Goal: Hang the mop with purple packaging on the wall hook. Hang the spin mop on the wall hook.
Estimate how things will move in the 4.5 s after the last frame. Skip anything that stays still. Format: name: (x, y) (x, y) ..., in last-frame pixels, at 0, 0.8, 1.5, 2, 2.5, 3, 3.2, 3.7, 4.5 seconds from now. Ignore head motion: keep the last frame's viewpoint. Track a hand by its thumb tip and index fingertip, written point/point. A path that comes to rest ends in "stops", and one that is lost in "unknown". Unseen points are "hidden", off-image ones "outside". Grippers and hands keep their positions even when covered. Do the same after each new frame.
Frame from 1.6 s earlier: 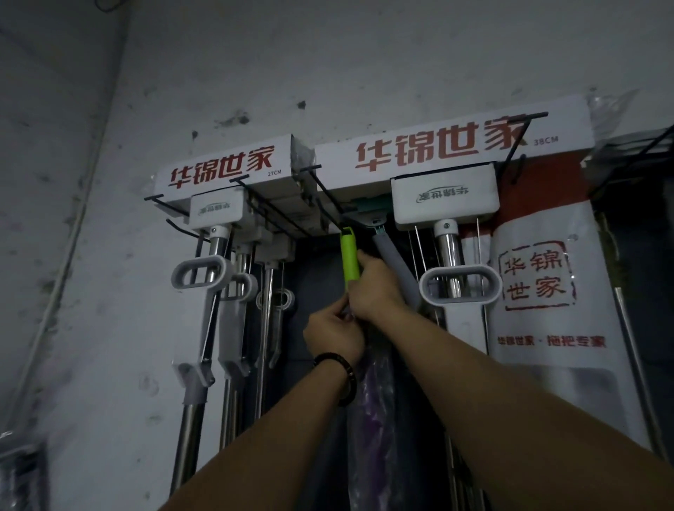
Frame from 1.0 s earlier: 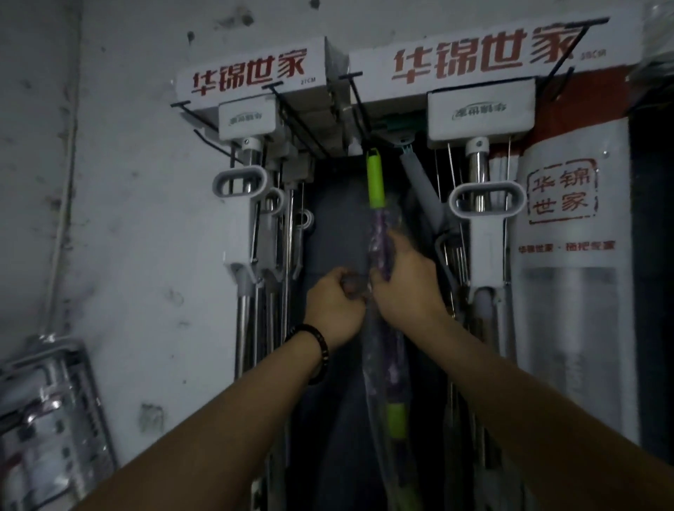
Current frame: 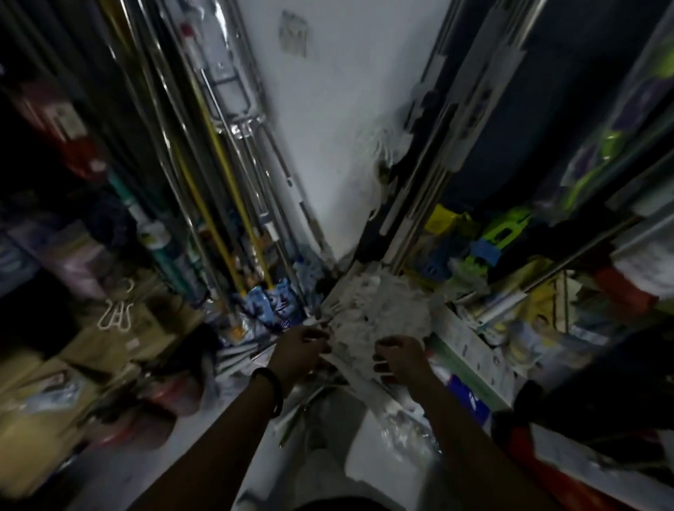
white spin mop with steel disc: (332, 316) (332, 316) (311, 314) (317, 294) (316, 282) (294, 276) (291, 278) (259, 333) (112, 439)
left hand: (325, 343)/(329, 343) (338, 337)/(341, 340) (345, 308)/(341, 296) (340, 286)/(337, 275) (323, 249)/(315, 242) (313, 217)/(296, 206) (308, 220)/(288, 220) (243, 377)/(246, 393) (25, 489)/(45, 471)
right hand: (374, 349)/(375, 351) (352, 334)/(360, 339) (338, 309)/(346, 301) (344, 304)/(351, 295) (335, 302)/(345, 289) (290, 284)/(300, 271) (280, 288)/(288, 285) (252, 318)/(264, 318) (191, 364)/(187, 388)

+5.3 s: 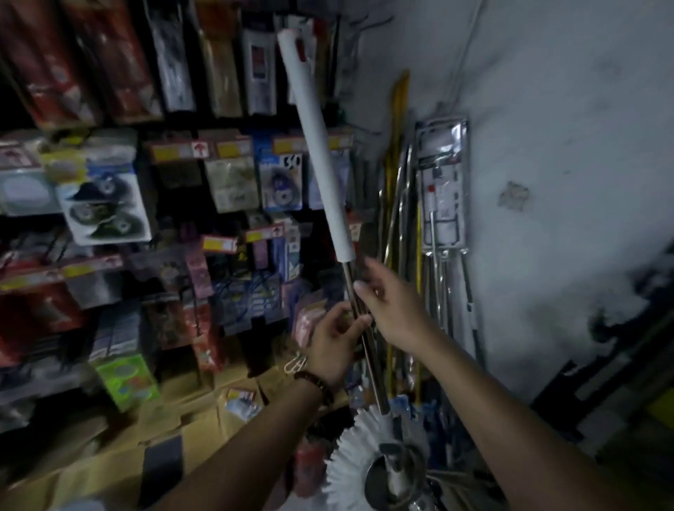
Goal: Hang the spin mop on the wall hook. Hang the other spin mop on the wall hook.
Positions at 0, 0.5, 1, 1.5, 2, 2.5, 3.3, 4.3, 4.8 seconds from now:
white spin mop with steel disc: (361, 321) (497, 221) (594, 149) outside outside outside (621, 296) stops
white spin mop with steel disc: (520, 475) (520, 475) (520, 475) (520, 475) (520, 475) (520, 475) (520, 475) (520, 475) (506, 467)
left hand: (366, 317)/(365, 317) (504, 213)/(503, 200) outside outside outside outside outside (535, 453)/(532, 461) (512, 473)/(524, 475)
right hand: (355, 280)/(360, 255) (519, 145)/(524, 138) (647, 87)/(661, 82) outside outside outside outside (590, 499)/(608, 507) (573, 489)/(578, 503)

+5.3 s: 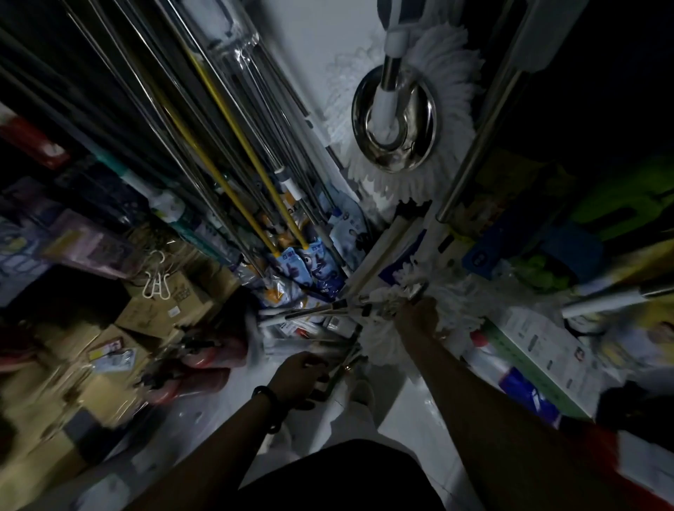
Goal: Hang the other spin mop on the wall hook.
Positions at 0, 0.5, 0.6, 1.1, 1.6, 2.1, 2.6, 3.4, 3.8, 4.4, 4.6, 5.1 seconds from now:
white spin mop with steel disc: (353, 308) (284, 373) (263, 407) (242, 487) (310, 510) (325, 450) (302, 359) (94, 113) hidden hidden hidden hidden
left hand: (323, 366)/(326, 368) (285, 376)/(290, 386) (272, 381)/(278, 396) (271, 417)/(288, 433) (340, 440)/(354, 429) (384, 497)/(379, 460) (346, 466)/(347, 441) unknown
right hand: (412, 303)/(425, 305) (347, 366)/(357, 369) (341, 392)/(350, 407) outside outside (347, 466)/(366, 425) (290, 372)/(298, 324) (73, 307)/(17, 274) unknown

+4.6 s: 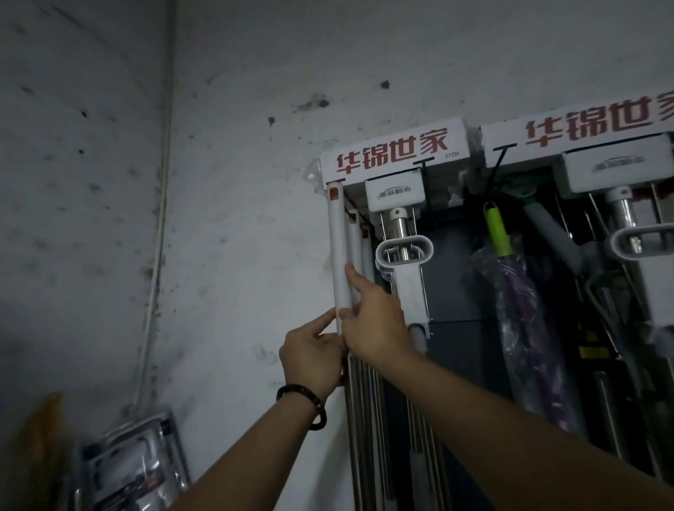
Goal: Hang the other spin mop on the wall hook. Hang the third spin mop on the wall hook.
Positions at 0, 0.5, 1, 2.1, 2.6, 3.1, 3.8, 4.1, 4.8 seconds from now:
white spin mop with steel disc: (349, 353) (352, 353) (353, 373) outside stops
left hand: (340, 343)/(339, 309) (353, 344)/(348, 314) (357, 391)/(347, 353) unknown
right hand: (345, 307)/(352, 257) (354, 311)/(360, 267) (360, 375)/(352, 334) unknown

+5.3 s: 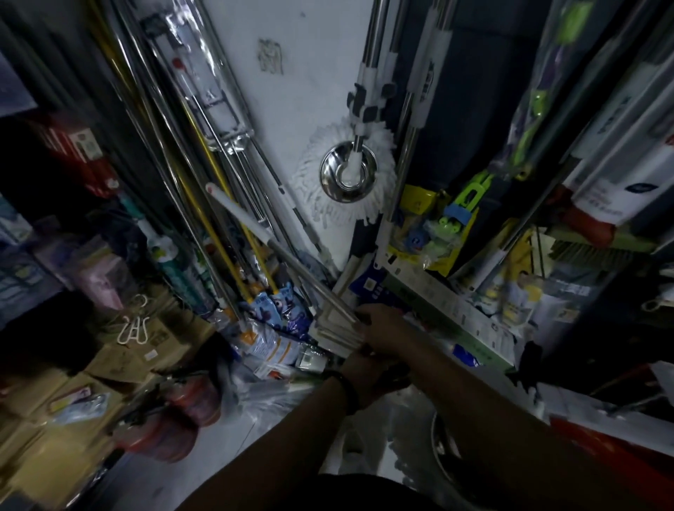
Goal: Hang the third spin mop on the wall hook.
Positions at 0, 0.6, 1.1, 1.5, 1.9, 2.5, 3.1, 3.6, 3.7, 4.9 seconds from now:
white spin mop with steel disc: (342, 311) (288, 237) (282, 155) outside outside outside outside outside outside outside
left hand: (399, 361)/(406, 352) (262, 170)/(274, 187) (274, 89)/(292, 111) outside outside outside outside outside outside outside
right hand: (352, 325)/(355, 314) (321, 289)/(306, 275) (321, 174)/(317, 187) outside outside outside outside outside outside outside

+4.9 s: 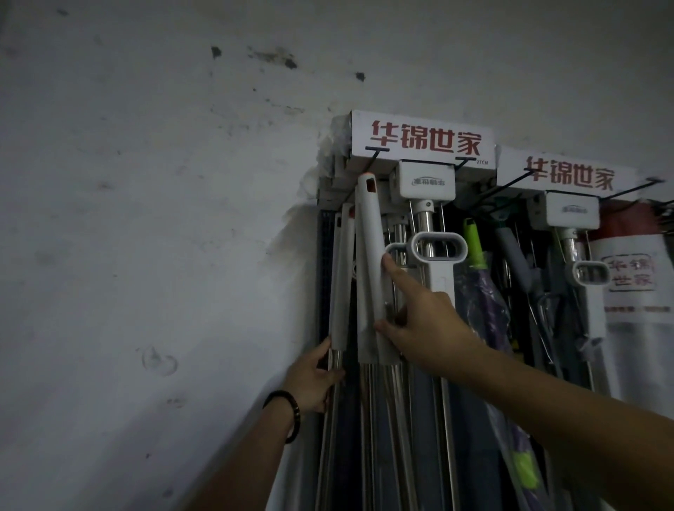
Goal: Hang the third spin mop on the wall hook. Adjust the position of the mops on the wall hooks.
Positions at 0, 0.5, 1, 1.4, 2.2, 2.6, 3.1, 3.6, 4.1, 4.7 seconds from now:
white spin mop with steel disc: (365, 363) (365, 363) (364, 370) (355, 363) (352, 350) stops
sponge mop with white boxed head: (439, 300) (439, 300) (439, 300) (439, 300) (439, 300) (439, 300) (458, 297) (446, 293) (430, 298) (429, 296)
left hand: (346, 367)/(331, 332) (330, 347)/(329, 338) (378, 379)/(354, 336) (365, 366)/(348, 331) (382, 385)/(376, 391) (373, 380)/(371, 390) (380, 210)/(367, 192) (400, 196)/(409, 144) (381, 193)/(392, 162) (395, 189)/(385, 176)
right hand: (378, 320)/(388, 249) (377, 318)/(387, 247) (379, 326)/(386, 249) (373, 331)/(380, 256) (378, 329)/(375, 258) (375, 325)/(370, 261) (409, 193)/(412, 171) (437, 169)/(439, 130) (424, 193)/(424, 150) (440, 180)/(429, 158)

